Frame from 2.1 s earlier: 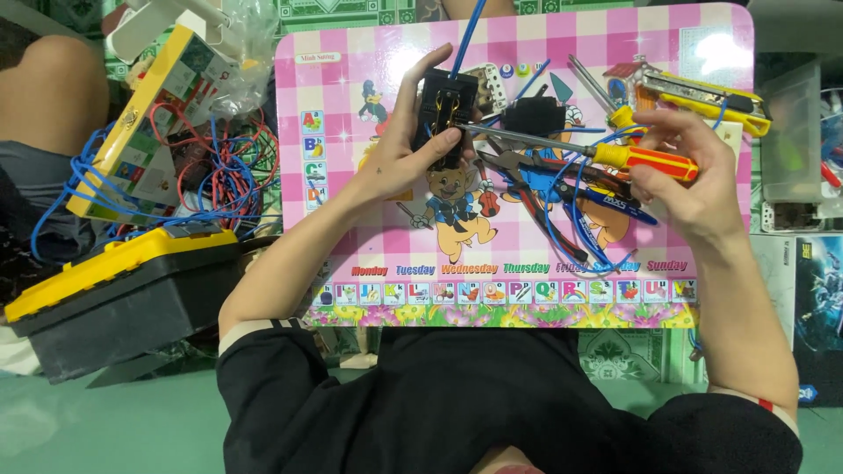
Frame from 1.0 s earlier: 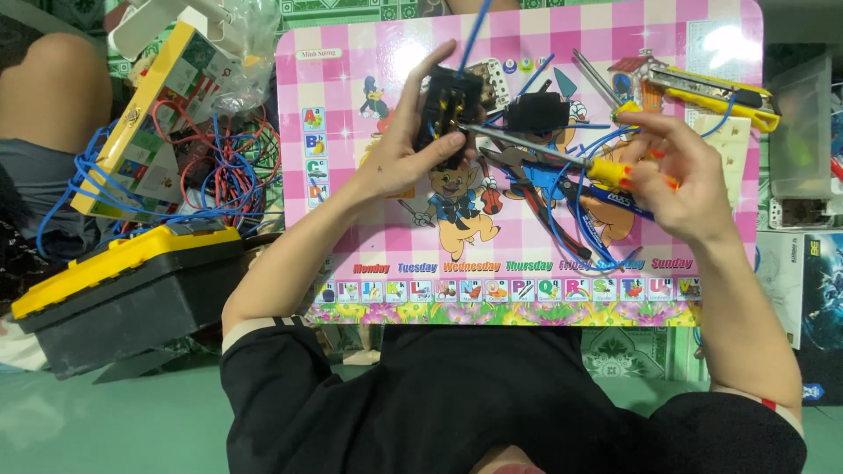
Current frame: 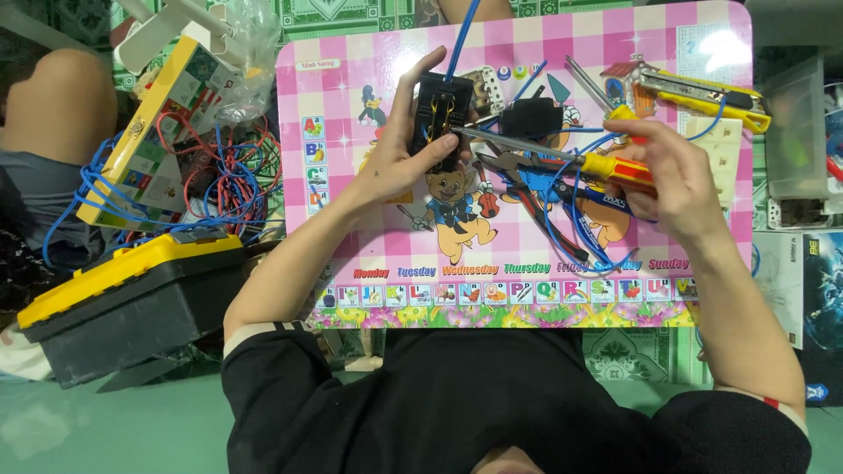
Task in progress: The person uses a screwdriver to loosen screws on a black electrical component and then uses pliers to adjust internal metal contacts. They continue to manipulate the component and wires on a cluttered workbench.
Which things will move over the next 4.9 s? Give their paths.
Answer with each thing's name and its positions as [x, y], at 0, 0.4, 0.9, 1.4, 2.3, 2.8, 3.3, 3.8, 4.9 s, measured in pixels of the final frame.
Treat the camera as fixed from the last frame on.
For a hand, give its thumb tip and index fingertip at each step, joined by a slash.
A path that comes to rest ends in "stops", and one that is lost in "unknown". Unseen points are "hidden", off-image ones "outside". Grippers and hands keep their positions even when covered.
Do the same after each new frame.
left hand: [456, 136]/[438, 51] [456, 132]/[437, 52] [432, 120]/[433, 51] [438, 125]/[444, 57] [433, 120]/[432, 55] [436, 121]/[437, 56] [439, 124]/[442, 57] [436, 121]/[437, 56] [447, 134]/[453, 65]
right hand: [641, 144]/[606, 128] [629, 164]/[609, 135] [629, 170]/[610, 137] [631, 149]/[594, 169] [639, 148]/[597, 154] [646, 140]/[608, 135] [633, 145]/[616, 128] [616, 165]/[635, 125] [603, 172]/[590, 149]

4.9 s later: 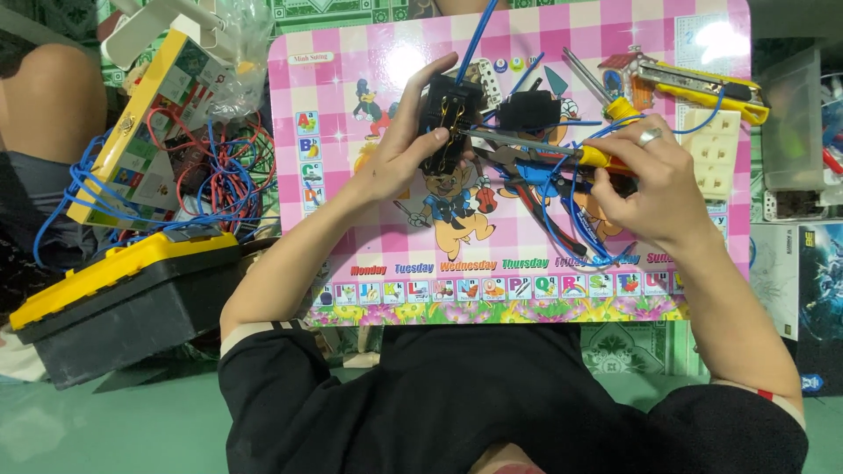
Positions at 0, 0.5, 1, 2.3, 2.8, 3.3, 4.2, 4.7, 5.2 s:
black socket block with blue wire: [449, 124] [448, 121] [447, 119] [456, 134] [460, 138] [461, 138] [465, 145] stops
long screwdriver with yellow and red handle: [577, 154] [576, 157] [576, 161] [590, 168] [591, 168] [588, 168] [592, 177] stops
left hand: [444, 129]/[449, 58] [449, 128]/[445, 57] [451, 128]/[446, 55] [466, 144]/[462, 62] [470, 146]/[468, 65] [474, 147]/[473, 68] [479, 152]/[475, 75] [479, 153]/[471, 77] [482, 156]/[478, 80]
right hand: [601, 166]/[589, 143] [588, 170]/[592, 135] [594, 168]/[596, 147] [581, 173]/[579, 170] [579, 174]/[583, 169] [576, 172]/[578, 169] [565, 182]/[567, 167] [570, 170]/[570, 167] [582, 163]/[580, 175]

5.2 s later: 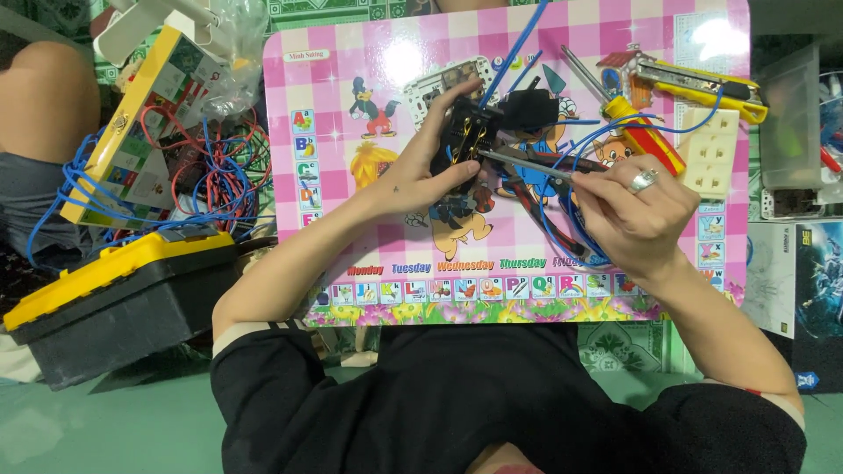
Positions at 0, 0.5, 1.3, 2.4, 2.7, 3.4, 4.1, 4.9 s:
long screwdriver with yellow and red handle: [585, 180] [585, 181] [579, 178] [603, 182] [594, 185] [589, 189] [591, 183] [589, 182]
left hand: [479, 160]/[475, 83] [480, 163]/[478, 87] [476, 167]/[473, 83] [479, 176]/[480, 99] [480, 175]/[479, 98] [478, 175]/[476, 93] [486, 183]/[489, 100] [479, 170]/[481, 88]
right hand: [579, 167]/[577, 178] [562, 178]/[559, 171] [568, 175]/[561, 175] [587, 166]/[576, 165] [566, 177]/[567, 166] [568, 183]/[556, 175] [563, 178]/[556, 171] [569, 174]/[560, 174]

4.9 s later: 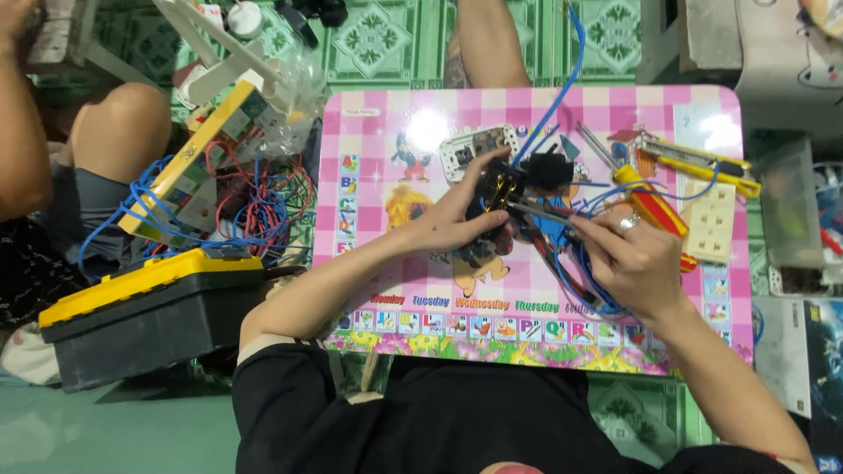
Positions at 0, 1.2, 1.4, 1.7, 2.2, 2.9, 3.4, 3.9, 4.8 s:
black socket block with blue wire: [490, 204] [491, 202] [488, 175] [493, 166] [488, 178] [491, 193] [497, 199] stops
long screwdriver with yellow and red handle: [601, 233] [622, 223] [624, 215] [630, 229] [613, 226] [604, 229] [600, 231] [598, 230] [600, 237]
left hand: [504, 213]/[510, 146] [484, 178]/[505, 154] [473, 161]/[489, 127] [477, 164]/[478, 126] [482, 174]/[484, 136] [497, 194]/[500, 142] [504, 200]/[509, 152] [504, 204]/[513, 157] [505, 205]/[517, 161]
right hand: [583, 226]/[574, 224] [603, 217]/[592, 219] [607, 206]/[610, 203] [607, 210]/[607, 204] [594, 217]/[594, 209] [585, 221]/[585, 216] [575, 224]/[574, 217] [584, 225]/[580, 219] [577, 236]/[574, 218]

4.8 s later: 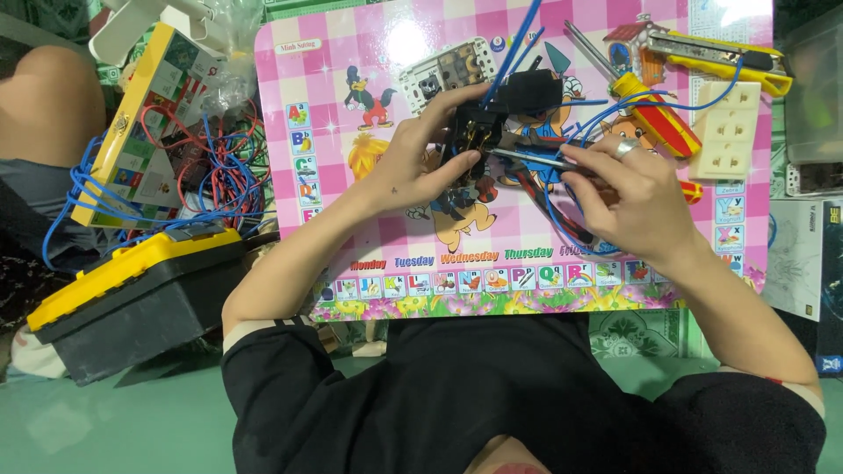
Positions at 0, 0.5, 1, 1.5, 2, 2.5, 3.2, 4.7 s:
black socket block with blue wire: [468, 149] [468, 150] [467, 151] [469, 151] [477, 121] [467, 111] [464, 129] [459, 131]
long screwdriver with yellow and red handle: [595, 171] [592, 170] [591, 172] [599, 173] [605, 173] [595, 177] [565, 202] [563, 211]
left hand: [478, 149]/[486, 92] [478, 150]/[484, 91] [479, 151]/[485, 91] [478, 151]/[483, 89] [463, 126]/[465, 69] [465, 138]/[433, 82] [481, 154]/[442, 115] [485, 161]/[453, 96]
right hand: [568, 173]/[564, 151] [570, 175]/[564, 158] [571, 172]/[561, 160] [573, 167]/[573, 152] [577, 165]/[576, 146] [586, 174]/[576, 159] [558, 195]/[540, 181] [577, 218]/[535, 175]

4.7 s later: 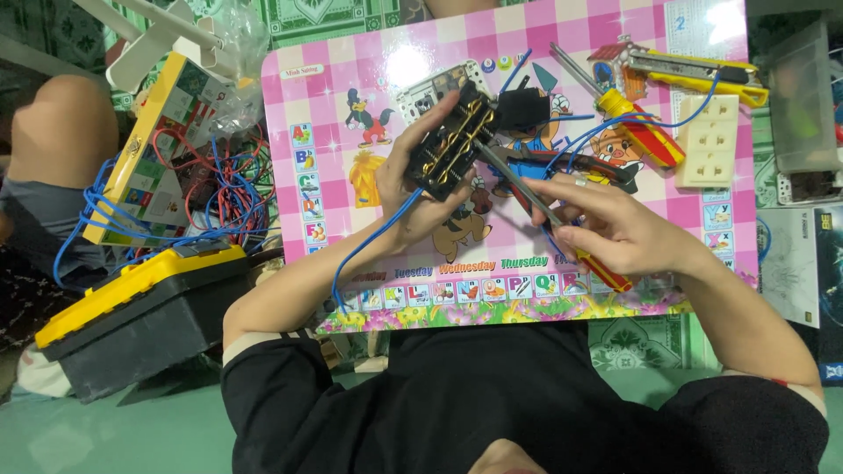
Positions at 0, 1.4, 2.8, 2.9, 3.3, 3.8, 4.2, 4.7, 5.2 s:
black socket block with blue wire: [450, 144] [424, 125] [407, 118] [408, 117] [408, 118] [401, 121] stops
long screwdriver with yellow and red handle: [553, 219] [547, 188] [542, 170] [542, 169] [544, 165] [549, 152] [541, 155] [545, 149] [544, 147]
left hand: [477, 171]/[444, 111] [442, 157]/[417, 105] [429, 143]/[398, 104] [429, 146]/[398, 105] [427, 145]/[398, 111] stops
right hand: [567, 225]/[525, 185] [573, 206]/[536, 171] [590, 161]/[547, 189] [585, 180]/[553, 184] [578, 184]/[564, 145] [605, 162]/[594, 150] [629, 146]/[580, 119] [656, 129]/[572, 127] [635, 120]/[566, 127]

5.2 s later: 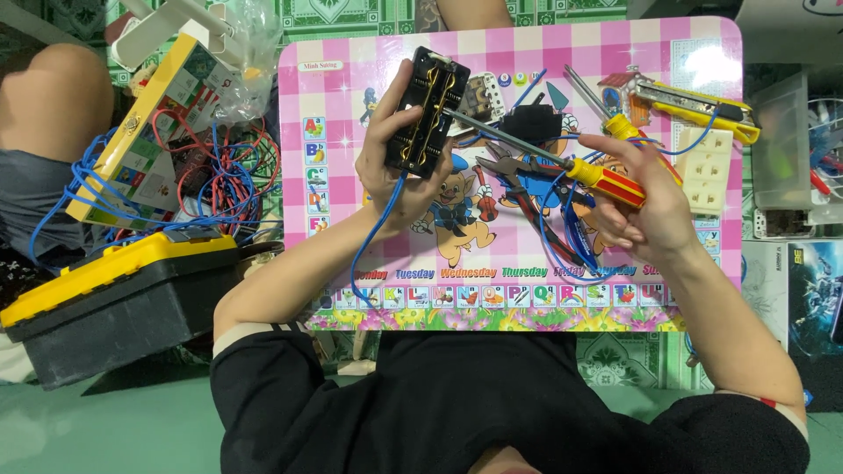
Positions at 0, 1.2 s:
right hand: [647, 140]/[577, 142] [651, 150]/[591, 133]

